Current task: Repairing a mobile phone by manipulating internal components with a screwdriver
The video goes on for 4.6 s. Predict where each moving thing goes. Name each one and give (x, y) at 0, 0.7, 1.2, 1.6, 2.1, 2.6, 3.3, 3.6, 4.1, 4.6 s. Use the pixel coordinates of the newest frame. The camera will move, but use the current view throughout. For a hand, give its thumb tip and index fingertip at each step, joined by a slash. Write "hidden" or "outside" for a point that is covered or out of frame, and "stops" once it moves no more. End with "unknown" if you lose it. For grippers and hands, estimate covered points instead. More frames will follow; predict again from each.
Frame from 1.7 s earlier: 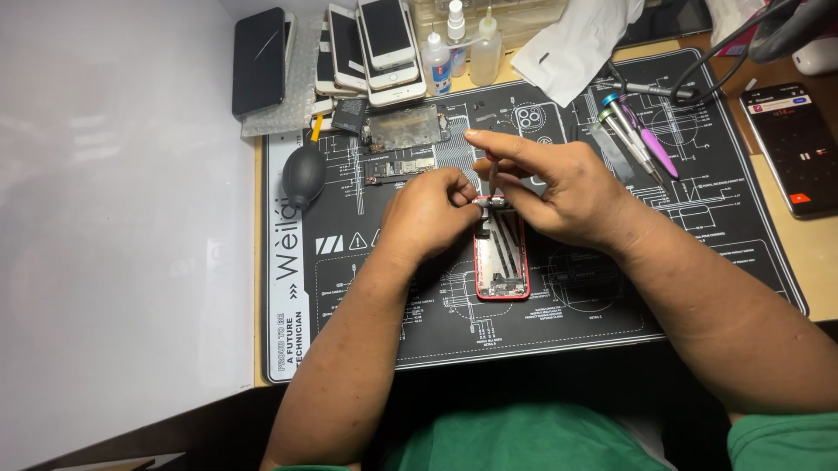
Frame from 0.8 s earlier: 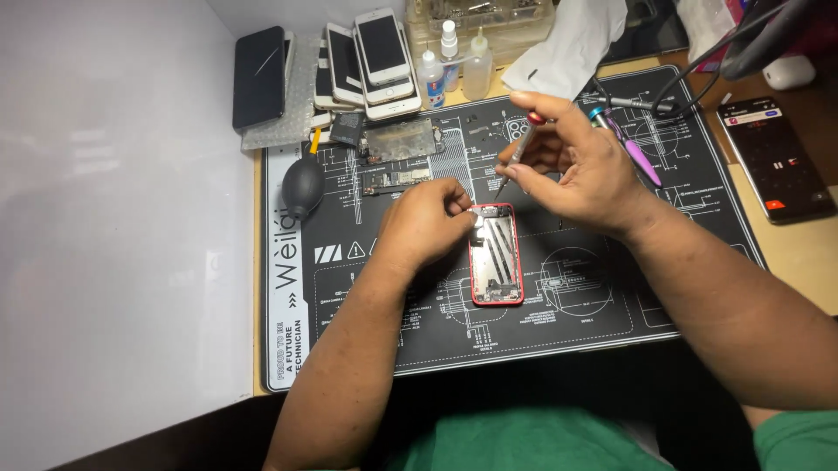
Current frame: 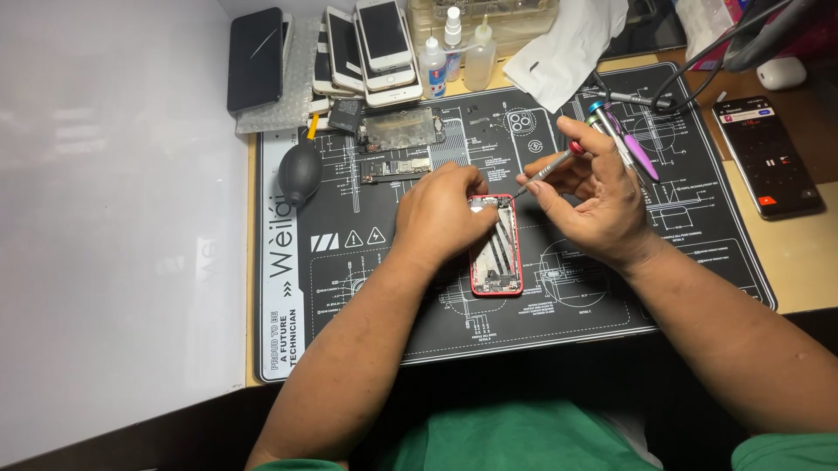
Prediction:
silver precision screwdriver with red cap: (545, 173) (546, 179) (541, 181) (538, 182) (532, 182) (516, 177) (505, 184) (509, 177) (504, 186) (523, 172)
right hand: (535, 190)/(559, 126) (535, 192)/(556, 139) (533, 190)/(548, 146) (530, 195)/(541, 150) (528, 196)/(534, 150) (508, 179)/(493, 137) (502, 185)/(481, 154) (505, 177)/(493, 135) (502, 183)/(485, 149) (521, 180)/(528, 114)

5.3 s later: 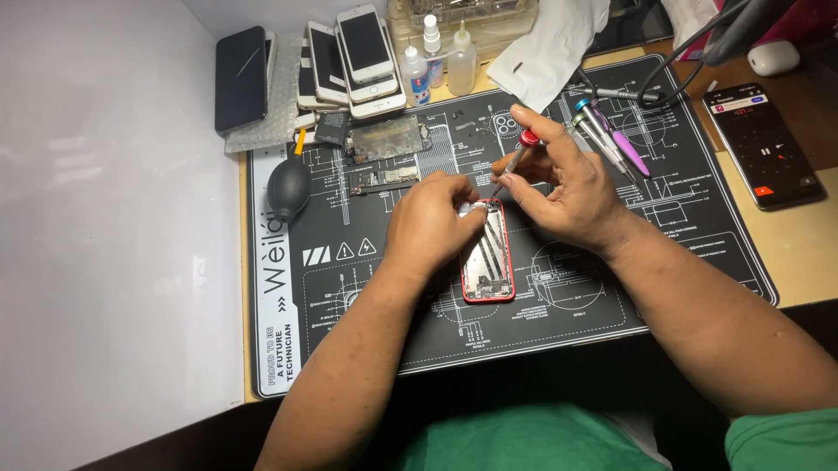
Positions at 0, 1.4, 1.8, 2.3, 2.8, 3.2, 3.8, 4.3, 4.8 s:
silver precision screwdriver with red cap: (512, 165) (505, 171) (511, 163) (513, 162) (506, 167) (508, 168) (547, 136) (551, 134) (537, 130)
left hand: (484, 211)/(474, 205) (457, 201)/(467, 191) (470, 213)/(469, 195) (479, 211)/(474, 203) (478, 210)/(473, 203) (478, 210)/(473, 202) (476, 210)/(471, 201) (369, 134)/(372, 138) (392, 133)/(400, 148)
right hand: (508, 179)/(517, 108) (503, 182)/(503, 119) (509, 179)/(512, 112) (512, 177)/(521, 108) (506, 179)/(510, 112) (508, 179)/(514, 111) (535, 146)/(536, 125) (524, 146)/(518, 138) (518, 136)/(512, 129)

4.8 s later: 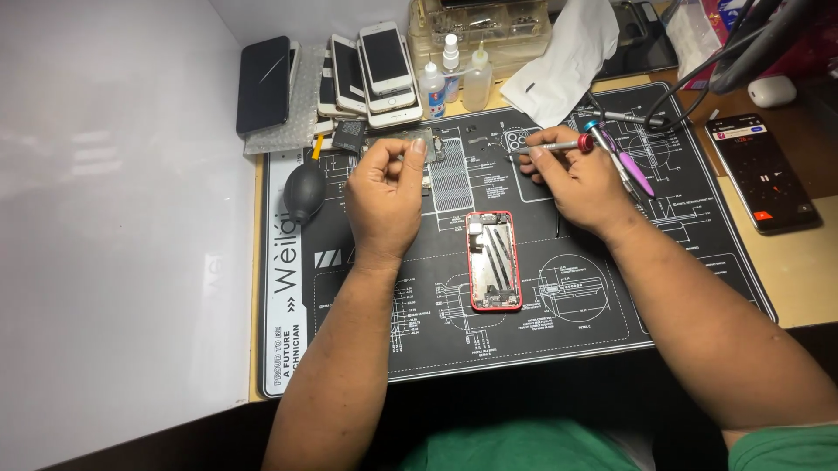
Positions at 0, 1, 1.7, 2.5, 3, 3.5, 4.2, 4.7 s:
silver precision screwdriver with red cap: (550, 148) (543, 163) (554, 164) (550, 169) (553, 169) (529, 189) (515, 197) (515, 197)
left hand: (414, 143)/(420, 157) (472, 186)/(470, 168) (475, 187)/(473, 185) (481, 194)/(477, 191) (460, 200)/(459, 191) (473, 229)/(468, 215) stops
right hand: (532, 152)/(525, 146) (533, 168)/(523, 159) (542, 169)/(530, 159) (534, 174)/(524, 171) (531, 173)/(525, 170) (511, 193)/(505, 190) (502, 204)/(502, 196) (501, 205)/(501, 196)

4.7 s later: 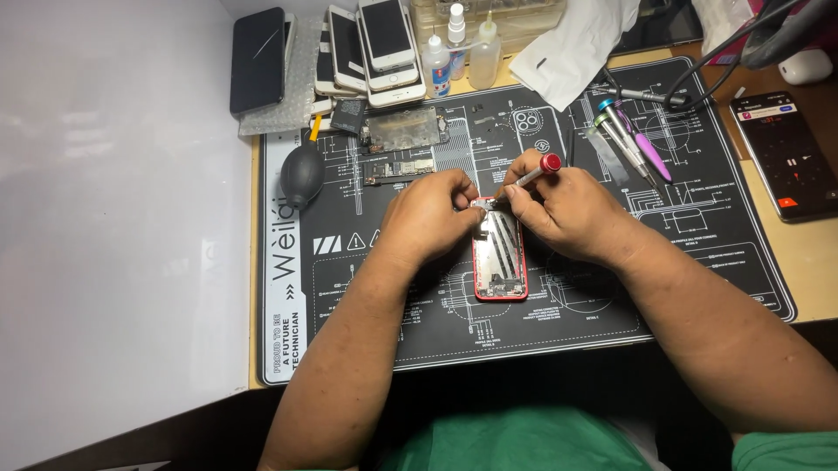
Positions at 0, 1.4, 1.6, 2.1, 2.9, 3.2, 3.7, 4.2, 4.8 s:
silver precision screwdriver with red cap: (522, 182) (495, 168) (495, 170) (493, 174) (495, 173) (498, 172) (503, 168) (530, 150) (546, 143)
left hand: (479, 217)/(472, 202) (476, 215)/(472, 202) (476, 216)/(470, 203) (475, 216)/(471, 203) (476, 216)/(472, 203) (476, 216)/(471, 203) (477, 217)/(471, 202) (478, 215)/(472, 202) (435, 165)/(446, 158)
right hand: (508, 190)/(508, 180) (493, 170)/(488, 127) (495, 166)/(483, 128) (487, 178)/(485, 134) (491, 179)/(482, 141) (487, 176)/(480, 138) (497, 178)/(494, 130) (524, 165)/(542, 100) (539, 153)/(568, 83)

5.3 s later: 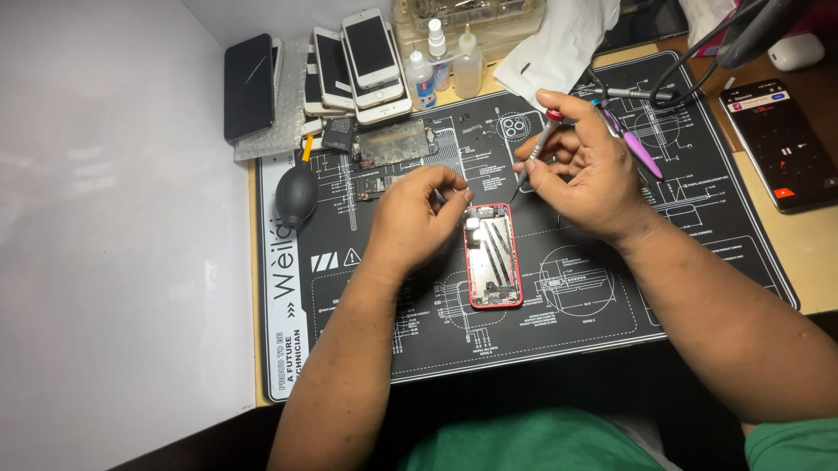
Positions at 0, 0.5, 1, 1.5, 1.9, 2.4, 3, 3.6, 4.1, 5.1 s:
silver precision screwdriver with red cap: (534, 156) (507, 162) (482, 175) (470, 187) (462, 192) (466, 186) (463, 190) (472, 185) (527, 134) (573, 112)
left hand: (463, 196)/(463, 196) (443, 214)/(443, 222) (459, 228)/(448, 223) (461, 231)/(449, 225) (463, 230)/(450, 225) (468, 230)/(449, 225) (469, 231)/(450, 227) (441, 215)/(446, 218) (442, 207)/(449, 209) (467, 215)/(467, 214)
right hand: (530, 167)/(540, 100) (502, 178)/(517, 111) (482, 186)/(485, 125) (469, 196)/(461, 148) (454, 194)/(438, 161) (458, 186)/(445, 154) (457, 188)/(441, 153) (473, 196)/(463, 148) (513, 156)/(568, 66) (548, 120)/(558, 119)

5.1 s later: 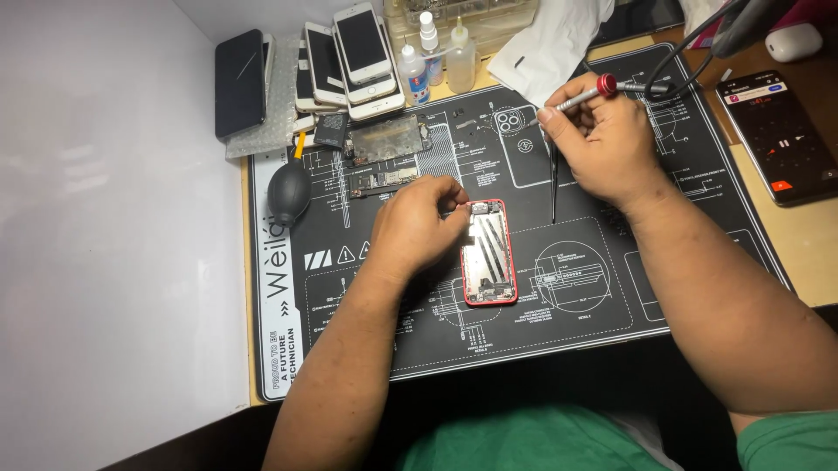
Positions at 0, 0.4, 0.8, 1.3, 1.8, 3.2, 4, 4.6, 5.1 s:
silver precision screwdriver with red cap: (568, 103) (566, 102) (555, 109) (556, 118) (525, 144) (528, 139) (527, 135) (529, 136) (522, 146)
left hand: (462, 210)/(462, 209) (402, 146)/(402, 164) (411, 143)/(413, 174) (457, 172)/(450, 160) (467, 188)/(468, 177) (452, 185)/(453, 175) (475, 178)/(475, 173) (468, 179)/(464, 180) (473, 186)/(466, 185)
right hand: (543, 112)/(553, 111) (548, 111)/(552, 107) (548, 118)/(546, 110) (529, 127)/(525, 125) (507, 151)/(501, 148) (510, 148)/(508, 143) (517, 137)/(511, 138) (516, 137)/(509, 137) (502, 152)/(501, 152)

